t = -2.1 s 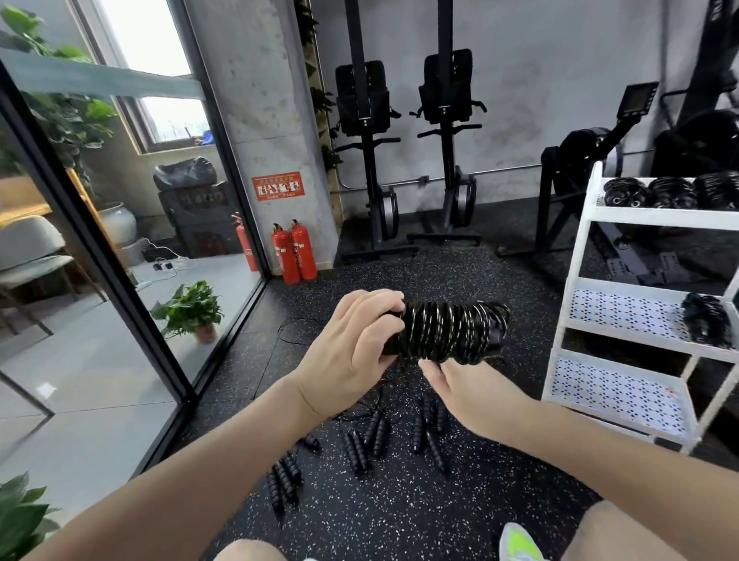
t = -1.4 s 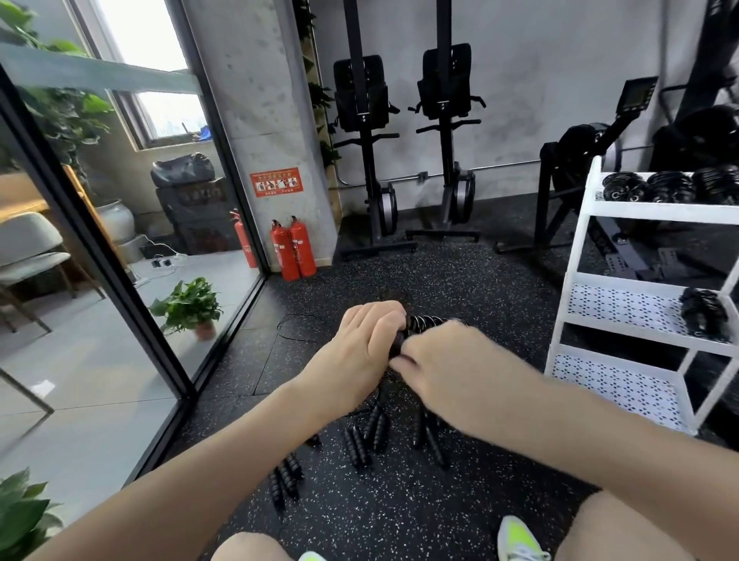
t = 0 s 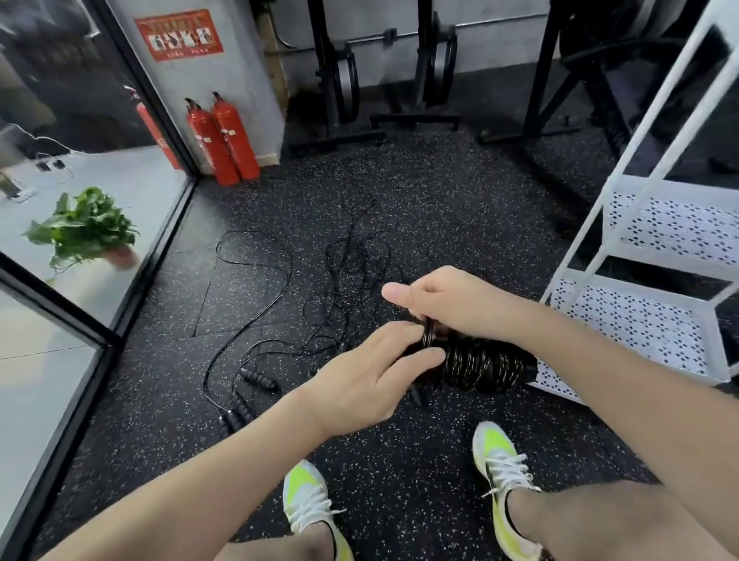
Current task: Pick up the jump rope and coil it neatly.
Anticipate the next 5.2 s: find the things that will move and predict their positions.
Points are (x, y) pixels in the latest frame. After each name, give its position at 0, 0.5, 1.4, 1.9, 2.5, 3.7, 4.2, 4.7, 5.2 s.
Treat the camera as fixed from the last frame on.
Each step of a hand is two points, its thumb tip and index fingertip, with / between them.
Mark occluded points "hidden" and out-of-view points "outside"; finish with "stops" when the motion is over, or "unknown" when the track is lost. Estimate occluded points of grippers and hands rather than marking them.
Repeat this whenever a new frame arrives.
black jump rope with foam handles: (473, 361) (439, 311) (403, 298) (401, 305) (397, 310) (392, 308) (395, 309) stops
left hand: (401, 356)/(434, 335) (375, 298)/(401, 258) (399, 285)/(409, 271) (398, 287)/(408, 276) (395, 293)/(405, 284) (386, 293)/(392, 296) (393, 293)/(400, 288) (395, 289)/(399, 292) (400, 301)/(403, 290)
right hand: (380, 288)/(428, 320) (431, 230)/(455, 273) (424, 265)/(420, 256) (413, 279)/(413, 259) (403, 286)/(407, 280) (401, 299)/(398, 283) (407, 293)/(407, 291) stops

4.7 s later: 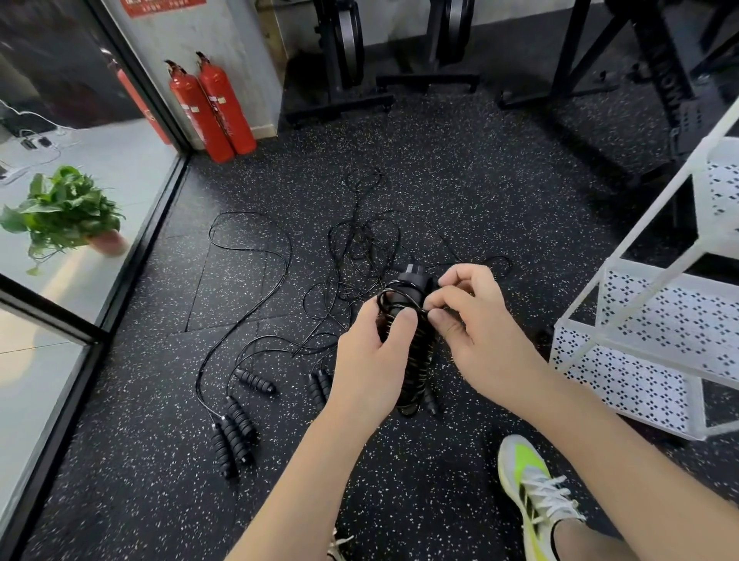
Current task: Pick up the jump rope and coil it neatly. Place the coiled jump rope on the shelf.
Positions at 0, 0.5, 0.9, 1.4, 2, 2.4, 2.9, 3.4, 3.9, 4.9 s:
black jump rope with foam handles: (412, 337) (414, 333) (416, 330) (405, 323) (412, 328) (410, 332) (409, 329) (398, 309) (394, 295) outside
left hand: (409, 309)/(415, 312) (416, 328)/(420, 310) (424, 322)/(423, 296) (412, 327)/(406, 303) (413, 328)/(411, 297) (408, 314)/(406, 312) (407, 309)/(401, 307) (407, 320)/(370, 286) (408, 303)/(401, 281) outside
right hand: (433, 313)/(425, 318) (430, 313)/(426, 318) (432, 330)/(432, 320) (428, 321)/(424, 323) (422, 339)/(435, 332) (429, 316)/(423, 301) (429, 304)/(433, 304) (436, 324)/(451, 328) (426, 326)/(438, 320) outside

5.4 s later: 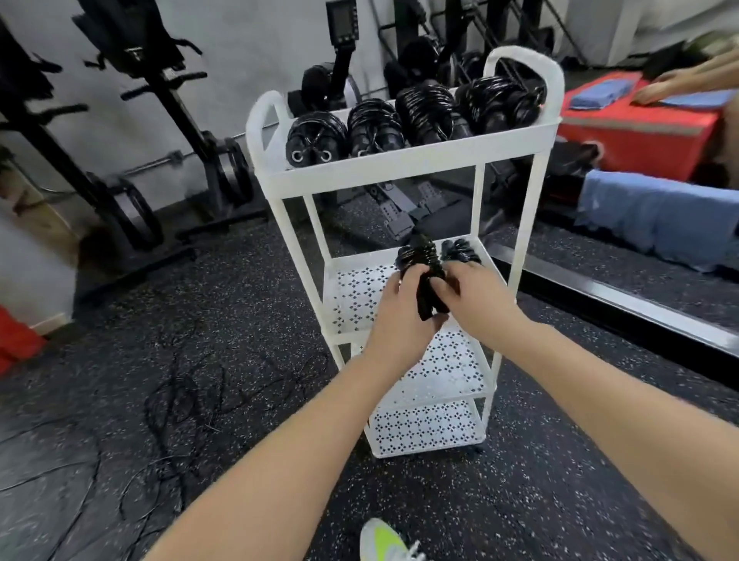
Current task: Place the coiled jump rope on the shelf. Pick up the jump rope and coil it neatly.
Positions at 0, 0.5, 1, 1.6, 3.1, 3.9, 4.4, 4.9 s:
black jump rope with foam handles: hidden hidden hidden hidden (215, 526) (239, 521) (176, 506) (59, 518)
left hand: (443, 310)/(425, 265) (435, 300)/(440, 270) (441, 303)/(433, 267) (442, 300)/(426, 275) (235, 548)/(235, 539) (250, 537)/(246, 540) (214, 526)/(221, 512) (141, 509)/(151, 494)
right hand: (434, 275)/(437, 274) (442, 273)/(441, 264) (459, 284)/(459, 282) (456, 292)/(459, 272) (263, 520)/(272, 523) (274, 546)/(282, 541) (213, 526)/(219, 517) (154, 501)/(159, 499)

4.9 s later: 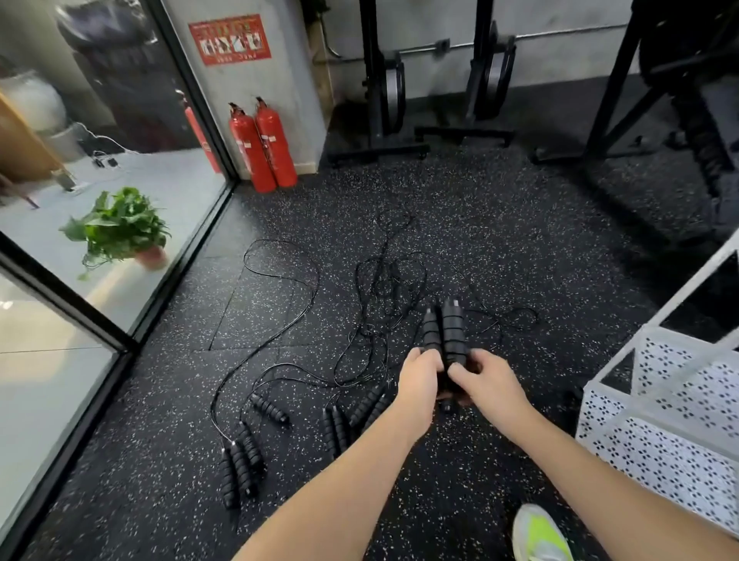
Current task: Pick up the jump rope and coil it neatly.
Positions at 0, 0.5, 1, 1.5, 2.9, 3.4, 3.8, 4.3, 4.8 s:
black jump rope with foam handles: (445, 345) (434, 362) (416, 339) (420, 354) (491, 365) (363, 354) (421, 371) (451, 370) (419, 380)
left hand: (441, 368)/(441, 358) (438, 401)/(439, 373) (437, 368)/(417, 352) (406, 370)/(403, 353) (428, 368)/(500, 246) (315, 356)/(341, 312) (394, 392)/(386, 374) (422, 407)/(442, 319) (404, 421)/(405, 325)
right hand: (450, 368)/(451, 368) (446, 392)/(440, 395) (448, 359)/(450, 332) (417, 295)/(426, 306) unknown

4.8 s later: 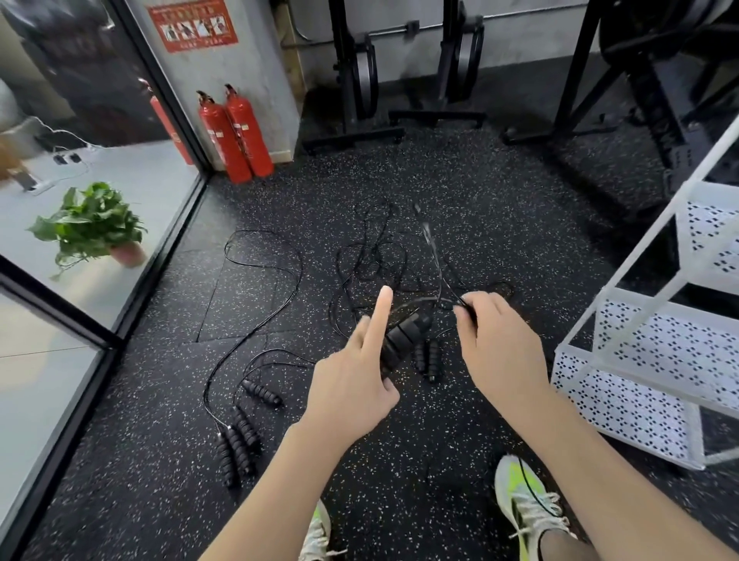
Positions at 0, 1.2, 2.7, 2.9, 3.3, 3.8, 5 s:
black jump rope with foam handles: (400, 340) (411, 363) (403, 334) (404, 336) (372, 336) (331, 322) (370, 322)
left hand: (389, 378)/(384, 289) (422, 406)/(386, 364) (407, 355)/(390, 339) (405, 347)/(386, 342) (407, 345)/(403, 328) (358, 298)/(361, 302) (435, 318)/(407, 294)
right hand: (462, 309)/(463, 303) (439, 385)/(411, 312) (449, 310)/(430, 302) (419, 339)/(410, 339) (412, 329)/(406, 296) (378, 374)/(378, 322) (413, 309)/(390, 326)

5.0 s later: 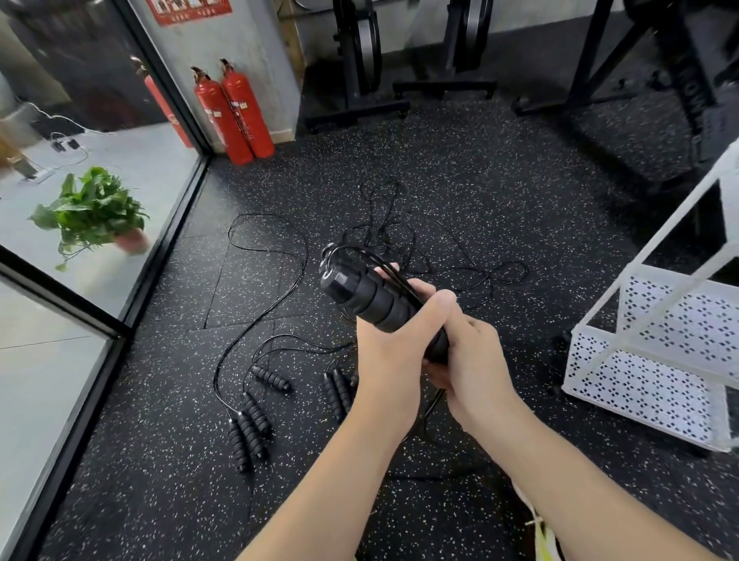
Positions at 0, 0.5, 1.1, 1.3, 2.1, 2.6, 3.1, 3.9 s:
black jump rope with foam handles: (385, 308) (428, 323) (429, 319) (409, 300) (377, 310) (391, 331) (407, 374) (385, 301)
left hand: (459, 303)/(426, 276) (452, 374)/(411, 266) (405, 339)/(400, 321) (403, 326)/(394, 320) (355, 329)/(351, 304) (367, 332)/(374, 303) (365, 381)/(391, 331) (349, 313)/(359, 282)
right hand: (431, 293)/(405, 311) (473, 270)/(479, 293) (470, 267)/(462, 299) (456, 292)/(438, 325) (428, 337)/(445, 359) (410, 348)/(426, 366) (445, 341)/(442, 336) (400, 365)/(418, 386)

